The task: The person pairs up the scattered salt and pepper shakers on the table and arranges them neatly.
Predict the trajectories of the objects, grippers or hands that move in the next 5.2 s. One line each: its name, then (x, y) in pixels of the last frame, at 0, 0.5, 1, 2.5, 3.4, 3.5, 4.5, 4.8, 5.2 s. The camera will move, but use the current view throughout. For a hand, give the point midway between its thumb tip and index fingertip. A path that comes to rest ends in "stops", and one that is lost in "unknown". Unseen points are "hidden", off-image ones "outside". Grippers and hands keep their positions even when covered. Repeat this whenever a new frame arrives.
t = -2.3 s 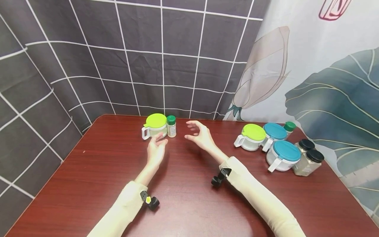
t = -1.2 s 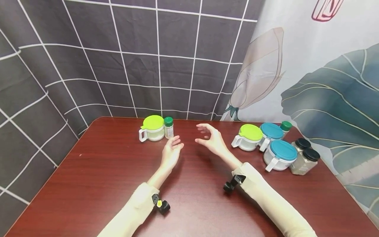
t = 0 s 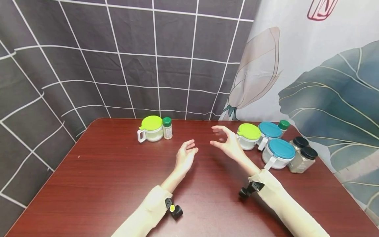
left hand: (198, 145) (203, 146) (211, 147) (227, 149) (238, 152) (239, 152) (252, 155) (255, 155) (261, 157)
right hand: (214, 135) (222, 133) (230, 131) (252, 137) (271, 138) (272, 138) (291, 139) (295, 140) (301, 140)

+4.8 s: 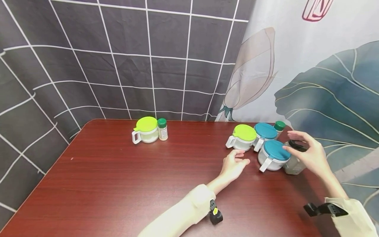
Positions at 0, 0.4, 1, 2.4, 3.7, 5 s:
left hand: (250, 157) (256, 159) (261, 161) (269, 166) (266, 165) (258, 157)
right hand: (290, 141) (296, 141) (301, 144) (306, 153) (303, 156) (303, 158)

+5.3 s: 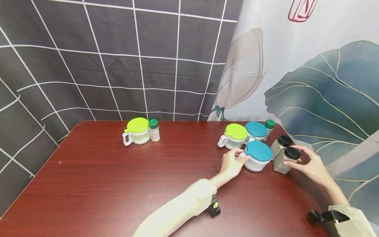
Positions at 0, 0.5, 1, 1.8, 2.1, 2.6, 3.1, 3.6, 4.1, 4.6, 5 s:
white seasoning pot with blue lid: (257, 156) (257, 157) (257, 157) (255, 157) (254, 157) (251, 157) (248, 157) (244, 157) (241, 157) (237, 156) (233, 156)
glass shaker with black cap: (287, 161) (286, 160) (285, 161) (284, 160) (282, 160) (278, 159) (276, 159) (272, 159) (268, 158) (263, 157) (260, 157)
left hand: (250, 154) (250, 156) (249, 156) (247, 156) (245, 156) (242, 156) (239, 156) (236, 157) (232, 156) (227, 155) (224, 156)
right hand: (292, 156) (292, 156) (291, 156) (290, 155) (288, 155) (285, 154) (283, 154) (279, 154) (274, 153) (269, 152) (265, 152)

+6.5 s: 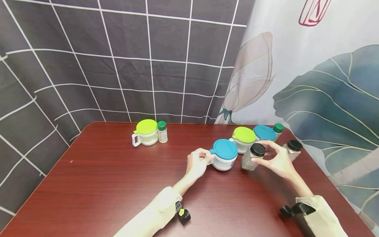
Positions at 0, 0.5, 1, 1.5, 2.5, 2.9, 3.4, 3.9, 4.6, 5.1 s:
white seasoning pot with blue lid: (224, 155) (220, 154) (215, 154) (211, 153) (201, 151) (198, 150) (195, 146) (193, 144) (192, 140) (191, 138)
glass shaker with black cap: (253, 157) (248, 156) (243, 155) (237, 154) (224, 152) (220, 150) (216, 146) (213, 143) (211, 139) (209, 137)
left hand: (215, 156) (210, 155) (206, 155) (202, 155) (193, 153) (189, 152) (186, 149) (185, 146) (184, 143) (183, 141)
right hand: (259, 152) (253, 152) (248, 150) (241, 149) (227, 148) (223, 146) (218, 142) (215, 139) (212, 135) (211, 132)

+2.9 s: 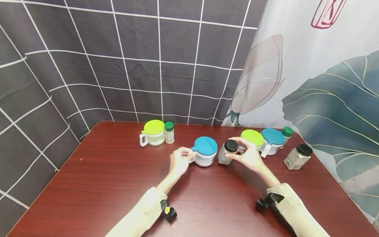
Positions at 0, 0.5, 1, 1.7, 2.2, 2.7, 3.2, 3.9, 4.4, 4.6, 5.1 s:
white seasoning pot with blue lid: (205, 151) (202, 148) (200, 145) (199, 142) (198, 139) (198, 137) stops
glass shaker with black cap: (227, 152) (223, 149) (220, 145) (218, 141) (216, 138) (216, 137) stops
left hand: (196, 153) (193, 150) (192, 148) (191, 145) (190, 142) (190, 140) (190, 139) stops
right hand: (231, 148) (226, 144) (223, 141) (220, 137) (218, 134) (218, 132) stops

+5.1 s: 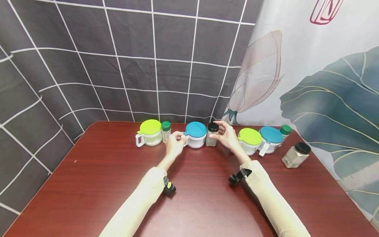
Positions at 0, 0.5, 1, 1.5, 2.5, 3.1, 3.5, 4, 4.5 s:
left hand: (188, 136) (187, 136) (187, 135) (186, 135) (188, 142) (199, 145) (207, 146) (217, 146) (224, 145)
right hand: (215, 129) (214, 128) (214, 128) (213, 128) (218, 132) (223, 130) (230, 128) (240, 130) (247, 130)

